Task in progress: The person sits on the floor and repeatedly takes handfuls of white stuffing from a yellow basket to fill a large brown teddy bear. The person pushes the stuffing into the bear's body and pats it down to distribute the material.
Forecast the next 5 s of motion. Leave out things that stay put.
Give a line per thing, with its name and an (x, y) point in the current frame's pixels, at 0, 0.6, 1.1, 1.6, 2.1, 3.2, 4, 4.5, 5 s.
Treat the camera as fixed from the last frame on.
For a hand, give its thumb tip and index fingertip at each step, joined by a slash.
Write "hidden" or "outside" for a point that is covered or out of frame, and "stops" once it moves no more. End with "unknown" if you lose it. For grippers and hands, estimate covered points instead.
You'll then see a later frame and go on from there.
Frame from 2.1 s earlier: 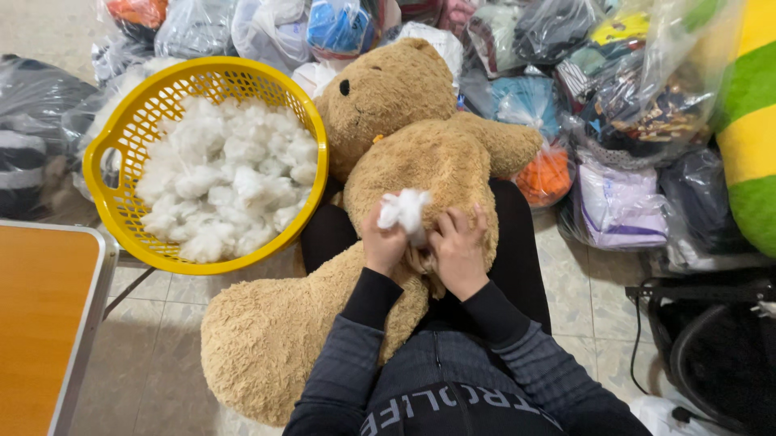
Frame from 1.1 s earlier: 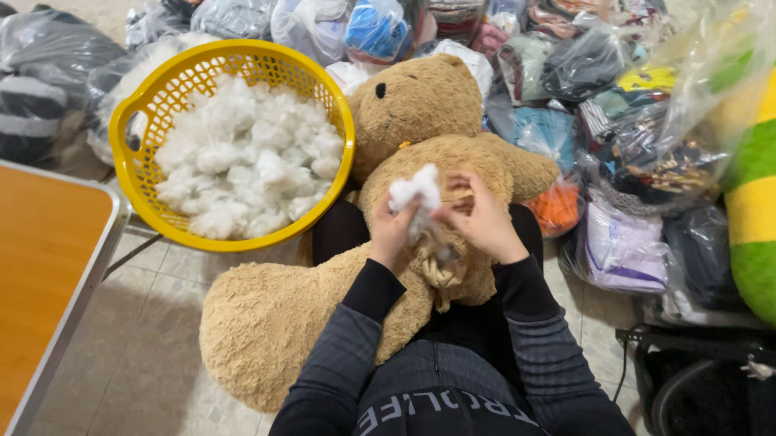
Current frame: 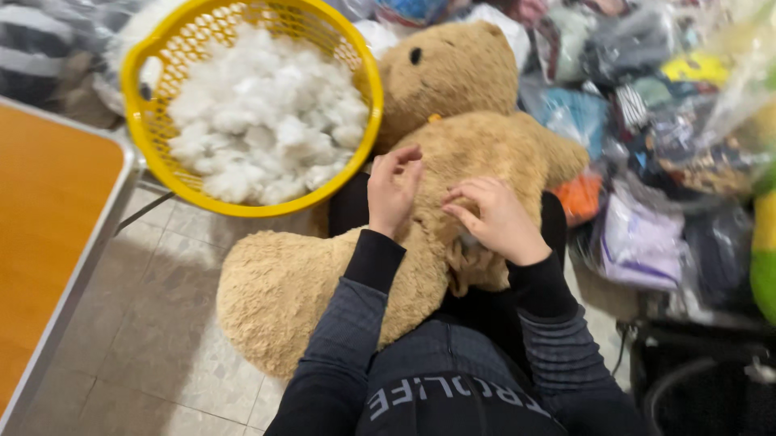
large brown teddy bear: (470, 170) (484, 170) (483, 171) (489, 170) (488, 174) (484, 170) (481, 170) (471, 172) (471, 172)
small white stuffing clump: hidden hidden (475, 248) (501, 239) (503, 227) (486, 222) (488, 204) (497, 197) (474, 197)
left hand: (417, 166)/(413, 152) (481, 220)/(489, 216) (482, 220)/(486, 216) (501, 255)/(506, 225) (493, 228)/(492, 217) (488, 222)/(474, 213) (471, 198)/(456, 175) (492, 222)/(469, 163) (464, 213)/(449, 178)
right hand: (447, 213)/(448, 195) (480, 244)/(490, 231) (484, 248)/(483, 248) (519, 241)/(514, 239) (526, 222)/(524, 219) (503, 252)/(502, 250) (522, 215)/(534, 199) (519, 224)/(527, 190) (485, 234)/(505, 190)

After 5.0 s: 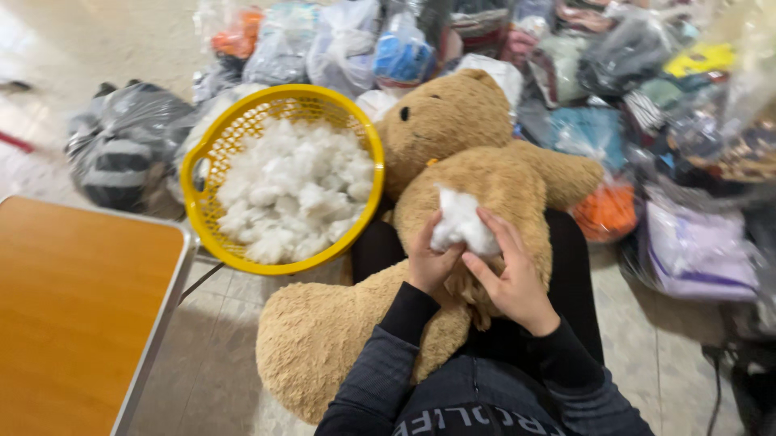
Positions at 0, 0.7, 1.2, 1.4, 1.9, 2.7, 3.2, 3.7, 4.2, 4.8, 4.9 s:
large white stuffing clump: hidden hidden hidden hidden hidden hidden hidden (496, 275) (494, 254) (466, 229) (469, 232)
left hand: (463, 241)/(443, 211) (368, 209)/(333, 207) (444, 222)/(442, 202) (467, 236)/(473, 224) (469, 238)/(480, 228) (470, 237)/(482, 229) (471, 238)/(483, 231) (475, 238)/(484, 230) (493, 273)/(508, 252) (461, 231)/(465, 219) (465, 234)/(469, 221)
right hand: (470, 257)/(479, 213) (430, 264)/(427, 236) (484, 267)/(487, 260) (483, 277)/(488, 270) (482, 265)/(484, 246) (492, 272)/(505, 267) (496, 271)/(502, 277) (506, 272)/(503, 275) (508, 254)/(507, 253) (492, 273)/(504, 266) (488, 277)/(500, 265)

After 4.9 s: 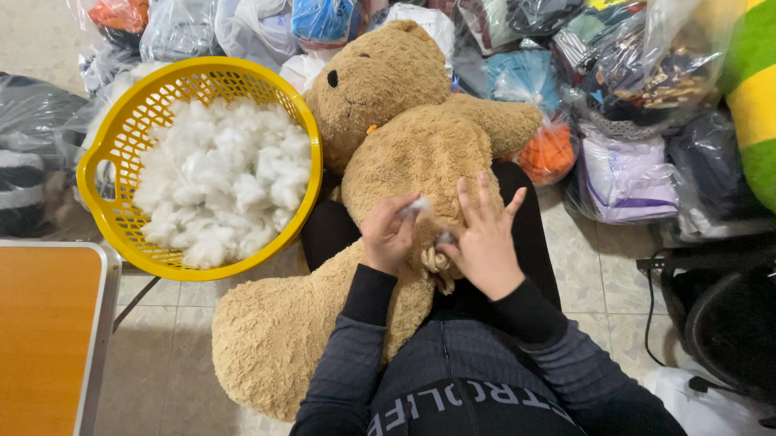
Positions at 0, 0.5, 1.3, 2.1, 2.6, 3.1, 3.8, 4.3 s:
large brown teddy bear: (418, 163) (420, 164) (424, 165) (434, 168) (427, 165) (425, 165) (425, 168) (429, 162)
large white stuffing clump: (417, 207) (426, 210) (449, 223) (446, 228) (430, 229) (442, 235) stops
left hand: (413, 209)/(414, 196) (424, 211)/(426, 198) (434, 223)/(436, 206) (457, 236)/(466, 212) (433, 225)/(441, 208) (455, 232)/(456, 219) (436, 234)/(452, 213) (430, 225)/(442, 212)
right hand: (443, 248)/(453, 234) (446, 234)/(453, 230) (469, 232)/(457, 226) (459, 234)/(454, 225) (451, 243)/(456, 231) (445, 232)/(461, 212) (456, 252)/(450, 228) (478, 242)/(471, 235)

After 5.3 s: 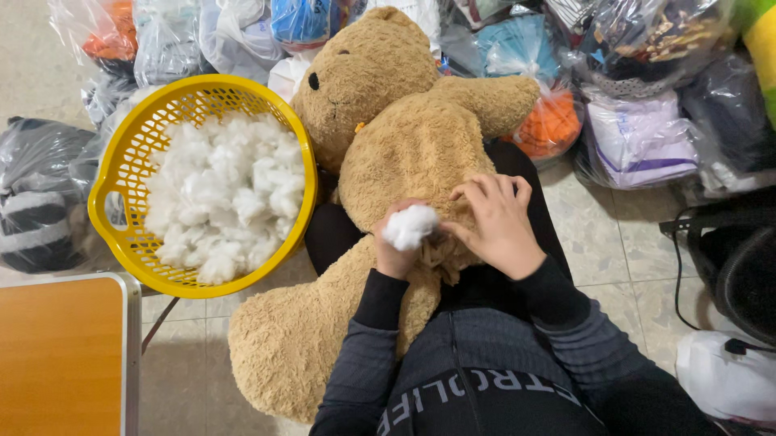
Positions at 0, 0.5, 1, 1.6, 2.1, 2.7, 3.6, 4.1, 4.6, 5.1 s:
large white stuffing clump: (410, 226) (406, 226) (410, 223) (415, 226) (419, 229) (422, 228) (426, 233) (424, 211) (418, 218) (417, 219)
left hand: (428, 221)/(421, 204) (414, 217)/(412, 206) (427, 217)/(412, 198) (433, 221)/(421, 200) (438, 225)/(429, 203) (439, 226)/(430, 204) (425, 224)/(413, 209) (431, 227)/(397, 188) (432, 220)/(421, 192) (422, 217)/(417, 201)
right hand: (446, 224)/(456, 198) (478, 190)/(480, 192) (446, 237)/(461, 216) (452, 221)/(460, 217) (442, 231)/(432, 202) (436, 231)/(431, 198) (473, 230)/(454, 206) (441, 189)/(439, 181) (433, 199)/(448, 156) (475, 195)/(481, 195)

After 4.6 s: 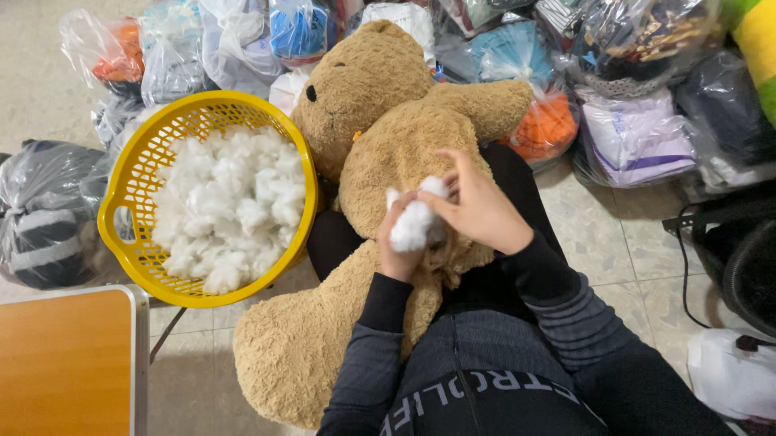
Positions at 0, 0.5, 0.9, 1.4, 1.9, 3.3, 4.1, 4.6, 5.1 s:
large white stuffing clump: (416, 217) (415, 219) (408, 216) (410, 216) (419, 218) (410, 223) (413, 227) (401, 225) (389, 219)
left hand: (430, 219)/(418, 192) (420, 216)/(415, 200) (411, 216)/(406, 196) (416, 222)/(409, 196) (431, 219)/(421, 197) (433, 241)/(417, 208) (423, 235)/(410, 205) (410, 235)/(398, 208) (407, 232)/(395, 206)
right hand: (429, 197)/(442, 155) (472, 193)/(478, 193) (473, 198)/(476, 197) (446, 231)/(455, 220) (448, 217)/(447, 202) (445, 221)/(436, 207) (478, 199)/(487, 198) (440, 246)/(450, 222) (452, 235)/(451, 233)

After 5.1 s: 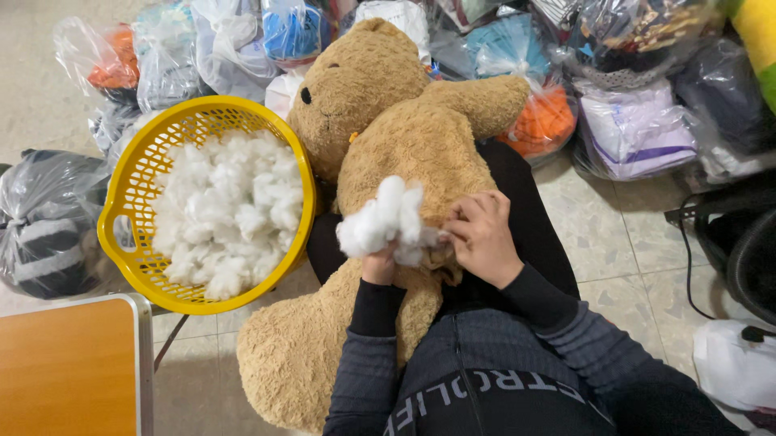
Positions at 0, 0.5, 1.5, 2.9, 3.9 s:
large brown teddy bear: (410, 159) (411, 162) (411, 161) (398, 176) (398, 176)
large white stuffing clump: (386, 222) (394, 216) (383, 214) (389, 198) (285, 191)
left hand: (404, 233)/(391, 208) (408, 230)/(390, 201) (407, 228)/(390, 203) (399, 219)/(368, 195) (239, 230)/(238, 221)
right hand: (449, 236)/(447, 234) (436, 204)/(439, 198) (435, 247)/(425, 211) (445, 170)/(421, 150) (293, 191)/(289, 153)

